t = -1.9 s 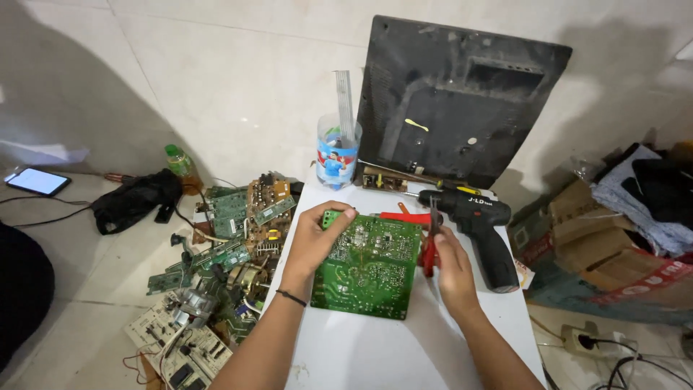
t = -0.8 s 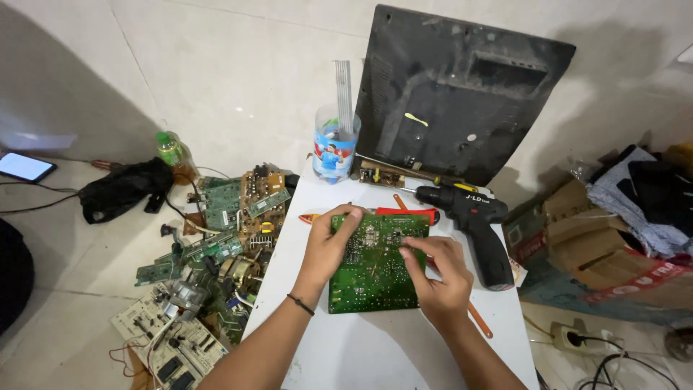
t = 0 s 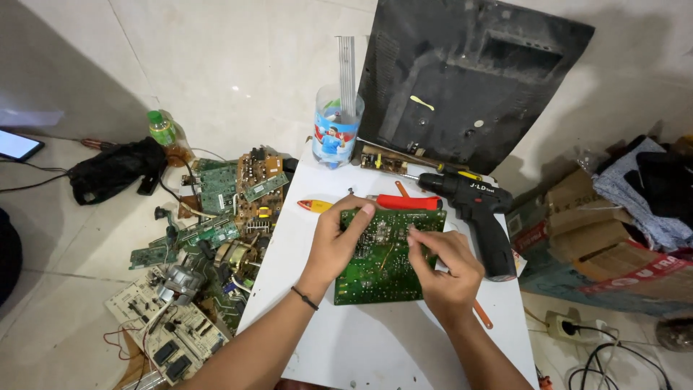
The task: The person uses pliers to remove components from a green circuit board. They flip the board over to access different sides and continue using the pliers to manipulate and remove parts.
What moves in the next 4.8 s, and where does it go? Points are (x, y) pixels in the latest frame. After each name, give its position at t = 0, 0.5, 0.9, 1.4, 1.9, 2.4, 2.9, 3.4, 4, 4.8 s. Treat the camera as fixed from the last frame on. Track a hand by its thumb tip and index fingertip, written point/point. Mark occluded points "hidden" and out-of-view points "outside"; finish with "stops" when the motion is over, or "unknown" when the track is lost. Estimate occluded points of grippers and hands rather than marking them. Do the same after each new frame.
green and yellow circuit board: (388, 256) (387, 253) (389, 252) (390, 253) (392, 253) (393, 254) (392, 254) (394, 256) (393, 255) (381, 236)
left hand: (370, 206)/(381, 208) (370, 206)/(380, 208) (373, 208)/(383, 211) (374, 209)/(384, 211) (376, 210)/(387, 213) (379, 212)/(389, 214) (378, 211)/(387, 212) (380, 215)/(391, 214) (375, 210)/(385, 208) (345, 191)/(357, 186)

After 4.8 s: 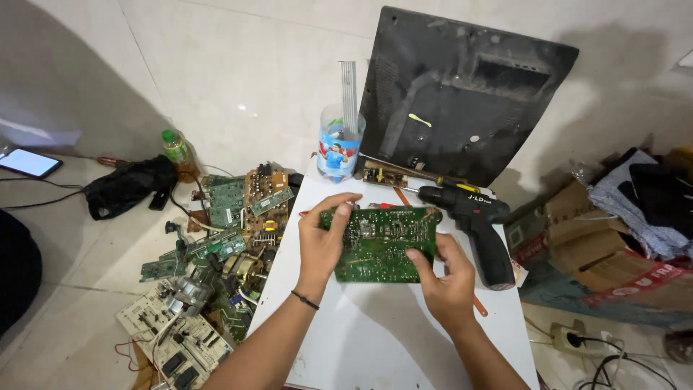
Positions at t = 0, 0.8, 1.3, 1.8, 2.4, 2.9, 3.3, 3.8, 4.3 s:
green and yellow circuit board: (382, 246) (350, 198) (356, 212) (356, 212) (362, 217) (361, 218) (366, 221) (367, 220) (371, 224)
red-handled pliers: hidden (408, 239) (424, 235) (422, 248) (381, 279) (376, 278) stops
left hand: (347, 203)/(359, 199) (304, 198)/(303, 202) (307, 192)/(300, 196) (296, 194)/(302, 221) (307, 198)/(312, 224) (309, 200)/(314, 226) (316, 201)/(320, 227) stops
right hand: (412, 252)/(419, 244) (396, 256)/(418, 226) (422, 243)/(426, 227) (435, 255)/(404, 246) (391, 280)/(362, 277) (385, 280)/(361, 284) (387, 276)/(364, 283) (386, 277)/(365, 287) (382, 280)/(357, 284)

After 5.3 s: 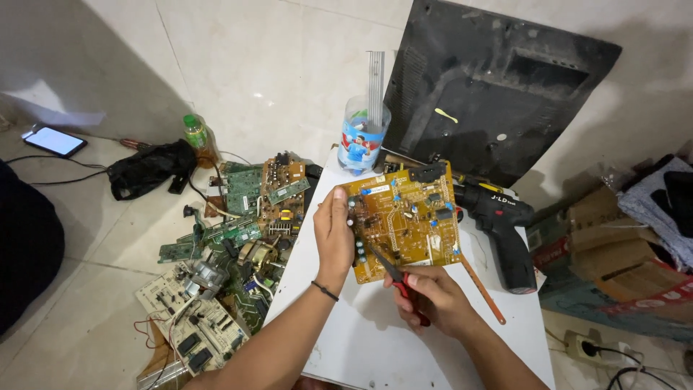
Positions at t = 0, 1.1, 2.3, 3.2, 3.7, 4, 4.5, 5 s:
green and yellow circuit board: (397, 220) (402, 219) (383, 210) (376, 206) stops
red-handled pliers: (397, 278) (391, 280) (386, 282) (404, 249) (396, 248) (395, 252) (391, 255) (396, 252)
left hand: (339, 192)/(342, 218) (335, 192)/(339, 218) (319, 190)/(328, 216) (313, 193)/(323, 215) stops
right hand: (406, 276)/(386, 288) (406, 276)/(385, 292) (396, 289)/(370, 288) (406, 258)/(402, 242) (402, 256)/(402, 240) (393, 264)/(398, 250) (390, 271)/(394, 248) (396, 265)/(400, 245)

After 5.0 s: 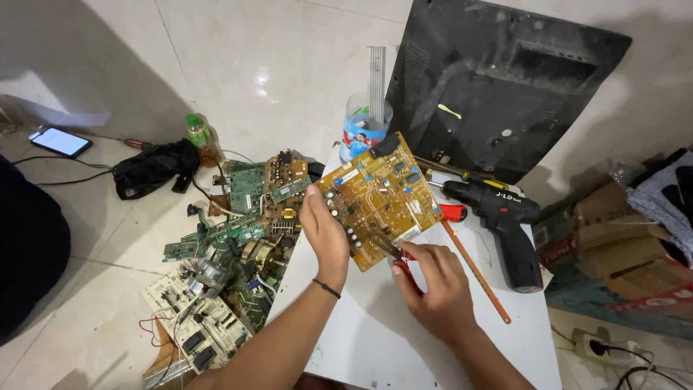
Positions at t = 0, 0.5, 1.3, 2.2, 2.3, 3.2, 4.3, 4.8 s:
green and yellow circuit board: (379, 202) (378, 201) (377, 199) (395, 185) (402, 189) (430, 218) stops
red-handled pliers: (397, 255) (400, 256) (401, 259) (423, 256) (430, 283) stops
left hand: (312, 193)/(320, 213) (312, 194)/(325, 216) (316, 203)/(332, 222) (334, 193)/(348, 185) (344, 193)/(361, 187) (385, 211)/(395, 212) (381, 209)/(393, 219) (382, 208)/(394, 219)
right hand: (399, 265)/(403, 245) (405, 260)/(408, 247) (400, 265)/(407, 251) (430, 245)/(433, 237) (449, 237)/(452, 232) (418, 252)/(419, 245) (417, 254)/(423, 248) (421, 253)/(425, 253)

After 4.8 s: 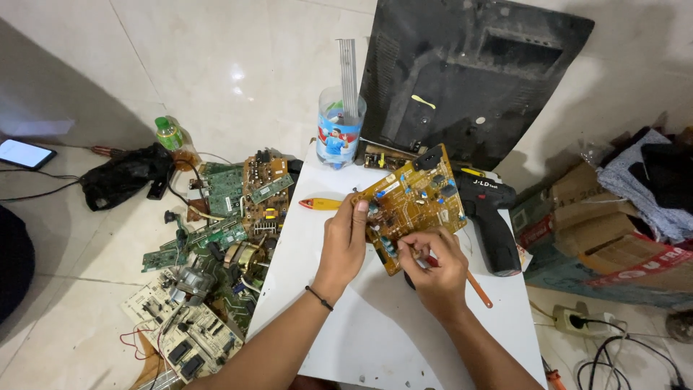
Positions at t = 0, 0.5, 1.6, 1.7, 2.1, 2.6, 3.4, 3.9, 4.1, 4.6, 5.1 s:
green and yellow circuit board: (412, 207) (421, 204) (422, 206) (422, 206) (423, 206) (425, 207) (421, 205) (424, 206) (428, 206) (414, 200) (419, 203)
left hand: (360, 202)/(372, 212) (368, 207)/(380, 208) (374, 213)/(383, 203) (373, 214)/(381, 203) (373, 214)/(381, 203) (374, 215)/(384, 205) (373, 211)/(381, 201) (377, 214)/(385, 203) (381, 217)/(387, 205) (367, 208)/(373, 199) (371, 209)/(378, 198)
right hand: (400, 244)/(404, 243) (409, 241)/(413, 241) (408, 246)/(412, 243) (407, 246)/(412, 243) (408, 245)/(411, 243) (407, 246)/(410, 241) (407, 244)/(408, 240) (409, 241)/(410, 240) (412, 242)/(414, 240) (405, 241)/(405, 232) (409, 237)/(425, 233)

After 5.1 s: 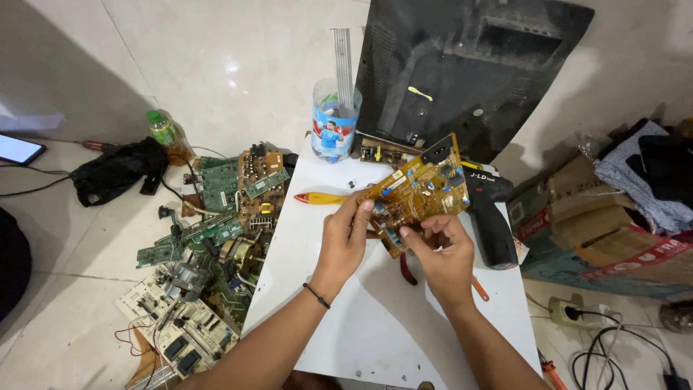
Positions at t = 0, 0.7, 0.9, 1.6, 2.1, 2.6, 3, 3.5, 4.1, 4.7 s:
green and yellow circuit board: (415, 196) (411, 185) (414, 181) (390, 242) (388, 226) (374, 206) (368, 200) (377, 193) (382, 193) (384, 194)
red-handled pliers: (405, 262) (405, 262) (405, 262) hidden hidden (412, 240) (455, 212) (417, 233) (425, 233) (418, 234)
left hand: (366, 203)/(374, 191) (338, 198)/(356, 189) (331, 197)/(348, 188) (311, 192)/(330, 190) (361, 182)/(354, 191) (335, 194)/(346, 173) (339, 202)/(345, 180) (362, 203)/(368, 186) (365, 202)/(375, 186) (367, 204)/(376, 188)
right hand: (405, 231)/(421, 227) (420, 223)/(459, 228) (422, 225)/(442, 214) (424, 237)/(433, 242) (424, 239)/(461, 208) (399, 249)/(406, 231) (458, 215)/(455, 203) (419, 231)/(389, 230) stops

